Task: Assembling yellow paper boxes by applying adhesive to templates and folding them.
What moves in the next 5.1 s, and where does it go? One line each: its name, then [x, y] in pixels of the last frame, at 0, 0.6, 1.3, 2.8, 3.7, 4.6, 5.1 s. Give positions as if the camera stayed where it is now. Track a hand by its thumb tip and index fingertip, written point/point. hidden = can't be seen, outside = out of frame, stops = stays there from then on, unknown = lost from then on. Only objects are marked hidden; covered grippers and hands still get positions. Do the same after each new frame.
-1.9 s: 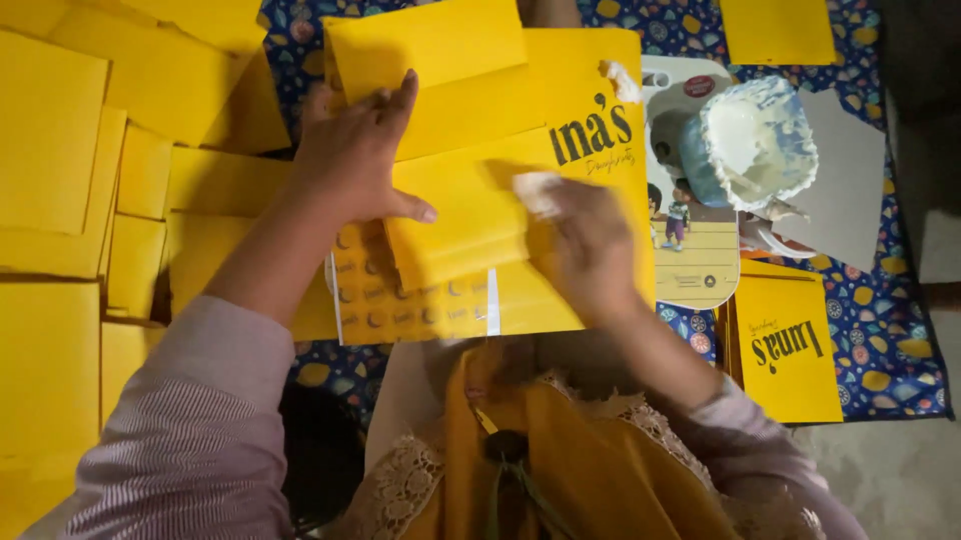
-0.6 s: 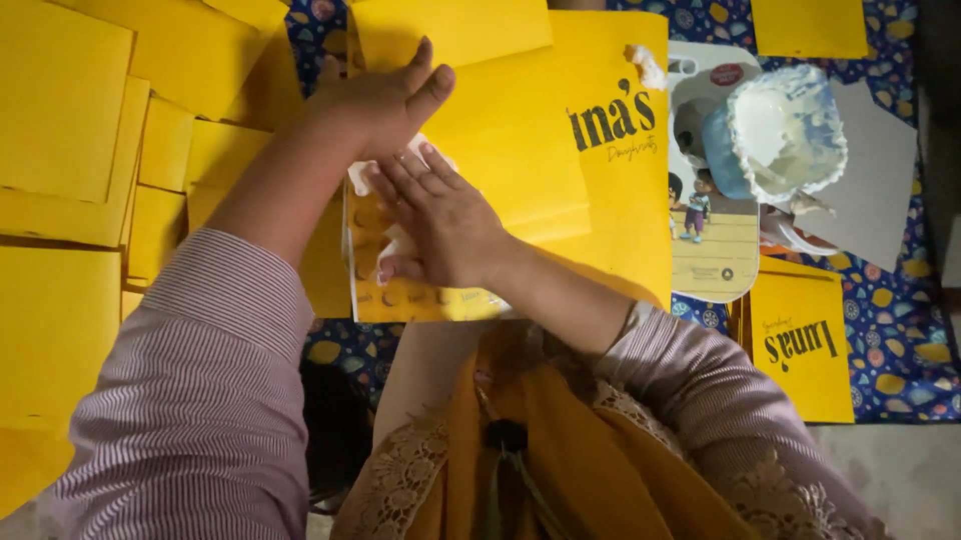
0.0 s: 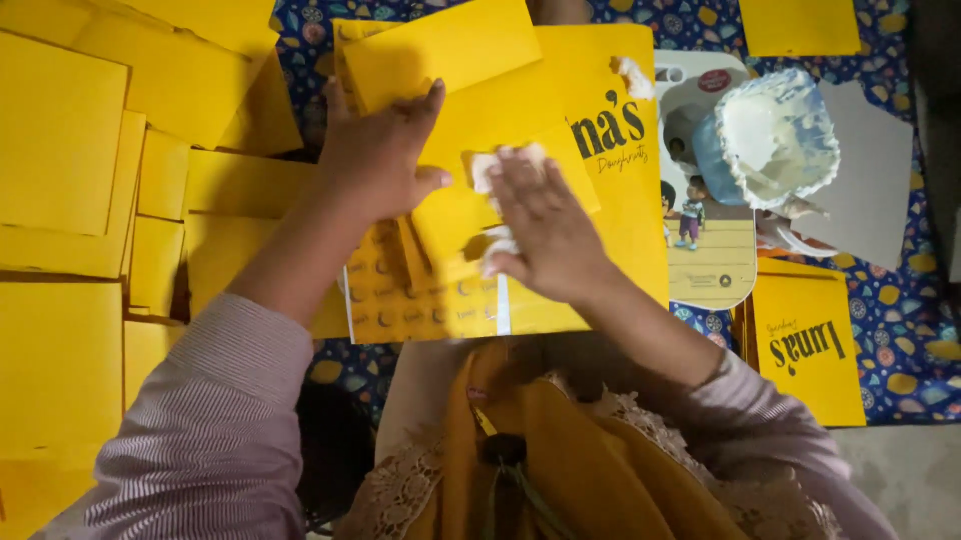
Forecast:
yellow folded paper box: [468, 135] [455, 145] [460, 140] [454, 134] [439, 139] [439, 139] [459, 132]
large crumpled white tissue: [503, 183] [518, 166] [408, 212] [527, 153] [623, 212] [622, 256] [594, 262]
left hand: [442, 172]/[435, 81] [436, 132]/[424, 71] [431, 126]/[417, 68] [426, 136]/[409, 73] [425, 169]/[400, 109] [602, 255]/[618, 217] [410, 217]/[356, 167]
right hand: [483, 267]/[493, 168] [486, 237]/[512, 145] [413, 301]/[395, 208] [486, 241]/[523, 138] [633, 235]/[626, 204] [721, 261]/[734, 204] [574, 189]/[603, 134]

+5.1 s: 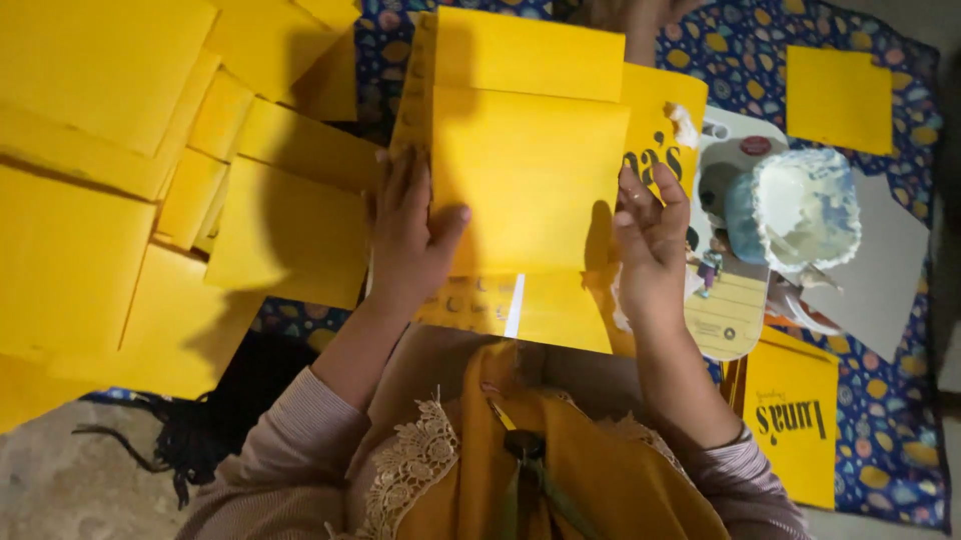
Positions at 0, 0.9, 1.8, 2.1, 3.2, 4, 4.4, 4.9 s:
yellow folded paper box: [526, 143] [489, 161] [489, 158] [488, 165] [490, 166] [503, 167] stops
large crumpled white tissue: [625, 297] [625, 297] [625, 297] [625, 297] [625, 297] [642, 275] [623, 197] [554, 181]
small white tissue wad: [683, 126] [683, 126] [683, 126] [673, 118] [550, 195] [637, 162] stops
left hand: [468, 210]/[427, 154] [434, 240]/[392, 188] [426, 232]/[380, 185] [422, 227]/[406, 173] [426, 221]/[424, 177] [438, 229]/[435, 187] stops
right hand: [624, 214]/[662, 169] [575, 240]/[621, 188] [625, 217]/[631, 197] [668, 128]/[675, 108] [557, 191]/[548, 196] [630, 310]/[636, 258] [637, 220]/[634, 200] [570, 212]/[547, 202]

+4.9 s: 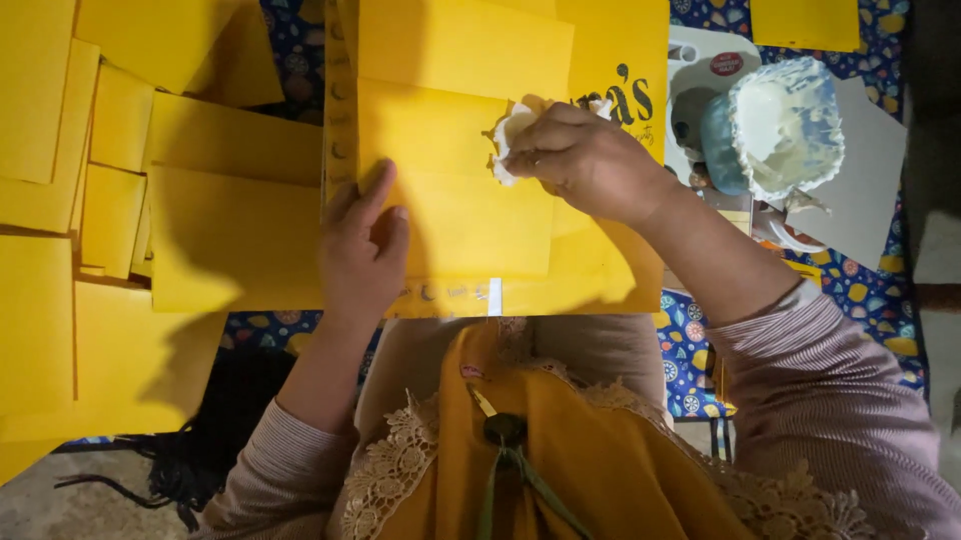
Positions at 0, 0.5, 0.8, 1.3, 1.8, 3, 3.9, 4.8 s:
large crumpled white tissue: [517, 141] [533, 144] [543, 150] [574, 147] [598, 164] [662, 187] hidden hidden
small white tissue wad: [601, 110] [601, 110] [601, 110] [601, 110] [601, 110] [601, 110] [518, 167] [507, 170]
right hand: [540, 172]/[513, 165] [538, 173]/[525, 169] [546, 179]/[541, 173] [577, 169]/[573, 170] [590, 177]/[592, 160] [665, 183]/[669, 166] [526, 168]/[528, 162] [524, 159]/[512, 162]

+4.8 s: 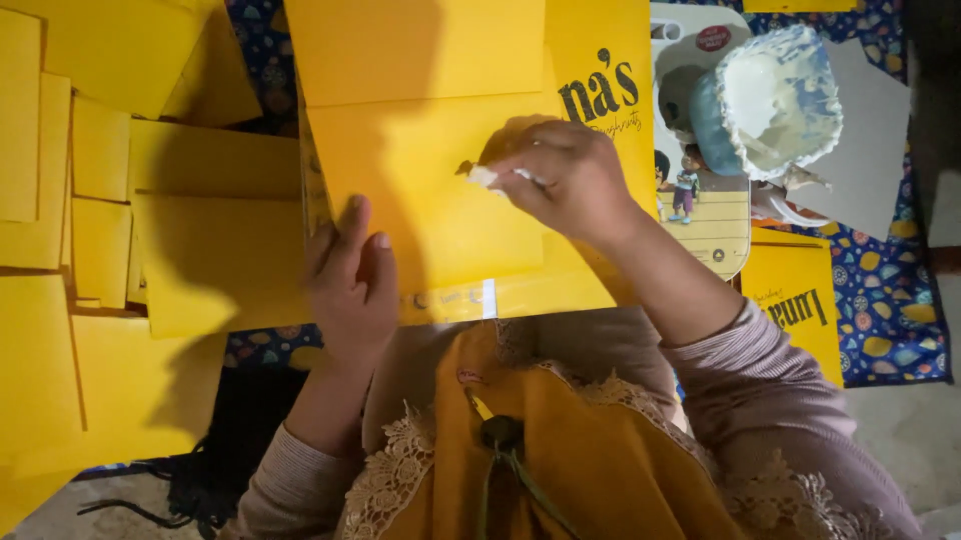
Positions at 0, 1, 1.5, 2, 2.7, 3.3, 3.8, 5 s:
large crumpled white tissue: hidden hidden hidden hidden hidden hidden [433, 149] [547, 165]
small white tissue wad: [483, 175] [502, 164] [482, 169] [494, 165] [467, 179] [655, 150] [625, 156] [625, 156]
left hand: [373, 235]/[363, 193] [376, 230]/[368, 190] [377, 230]/[367, 193] [378, 232]/[371, 194] [381, 233]/[375, 193] [379, 242]/[361, 209] [381, 241]/[370, 197] [386, 240]/[340, 193]
right hand: [506, 160]/[495, 164] [519, 165]/[513, 154] [497, 167]/[495, 164] [513, 156]/[503, 163] [482, 166]/[473, 170] [657, 116]/[656, 102] [438, 208]/[433, 179] [476, 299]/[511, 171]

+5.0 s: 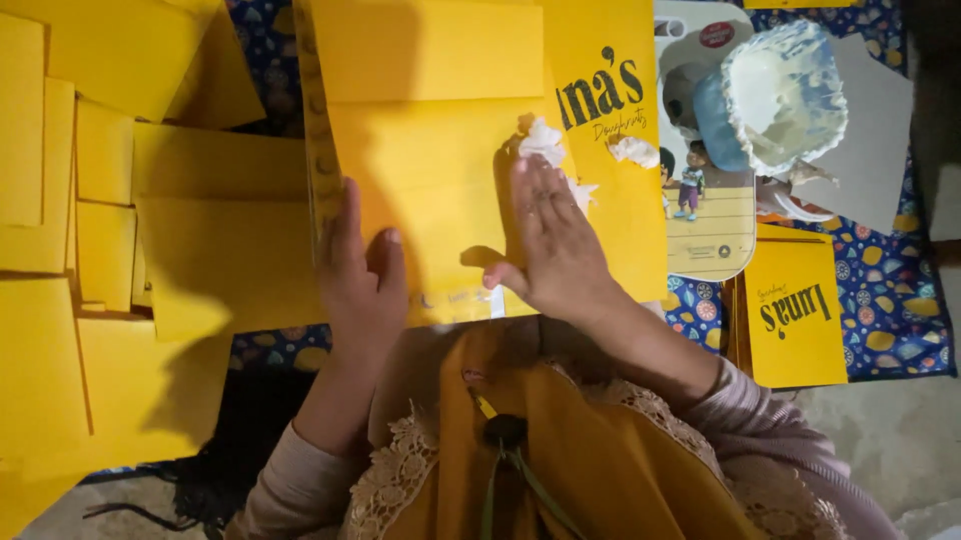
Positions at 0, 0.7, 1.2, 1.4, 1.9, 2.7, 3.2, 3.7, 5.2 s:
yellow folded paper box: [438, 143] [427, 128] [4, 81] [6, 70] stops
large crumpled white tissue: [550, 158] [605, 113] [631, 165] [632, 178] [650, 179] [713, 214] [660, 181] [681, 208] [681, 208]
yellow paper box with white interior: hidden hidden [467, 127] [467, 127] [467, 127] [467, 127] [467, 127] [426, 116] [471, 154]
left hand: [390, 233]/[346, 186] [380, 236]/[306, 192] [57, 198]/outside [71, 156]/outside [608, 227]/[615, 167] [666, 257]/[670, 245] [602, 270]/[641, 194] [426, 197]/[347, 129] [429, 230]/[441, 213]
right hand: [479, 292]/[514, 165] [539, 197]/[575, 122] [640, 179]/[659, 167] [645, 186]/[654, 182] [639, 214]/[643, 198] [728, 262]/[739, 221] [785, 268]/[789, 266] [540, 214]/[545, 169] [520, 238]/[520, 210]

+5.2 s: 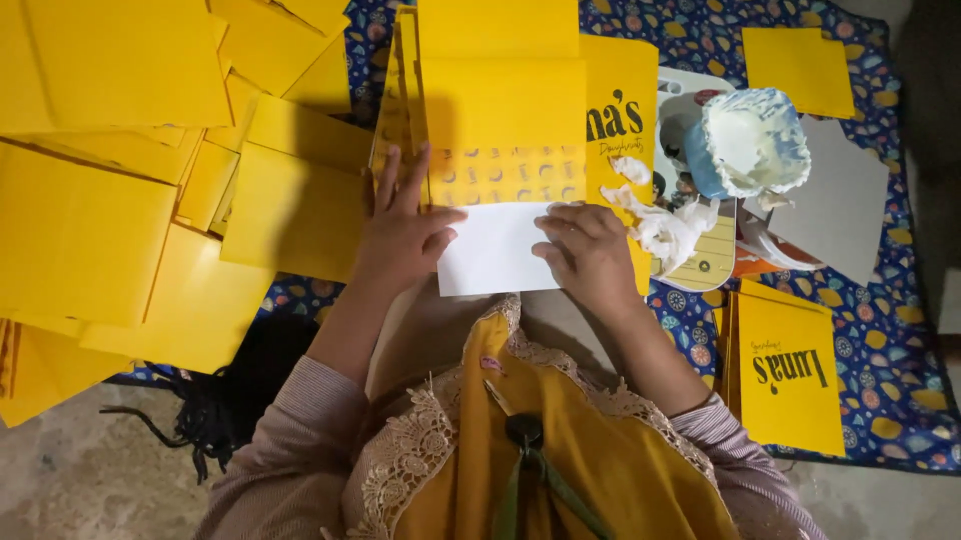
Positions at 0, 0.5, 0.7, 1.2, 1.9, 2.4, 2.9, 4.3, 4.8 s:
yellow paper box with white interior: [503, 158] [507, 156] [517, 165] [499, 148] [513, 138] [483, 142] [490, 157] [482, 149] [477, 151]
grey cardboard insert: [833, 202] [833, 202] [833, 202] [833, 202] [860, 191] outside [486, 156] stops
left hand: [451, 231]/[465, 217] [456, 232]/[419, 170] [456, 238]/[384, 158] [446, 232]/[386, 185] [459, 170]/[482, 95] [422, 74]/[452, 20] [402, 94]/[415, 59] [428, 156]/[427, 103] [471, 191]/[473, 155]
right hand: [534, 246]/[537, 221] [540, 240]/[589, 164] [560, 237]/[608, 174] [771, 254]/[800, 225] [820, 262]/[834, 245] [886, 211]/outside [578, 210]/[572, 203] [554, 209]/[565, 178] [552, 207]/[564, 178]

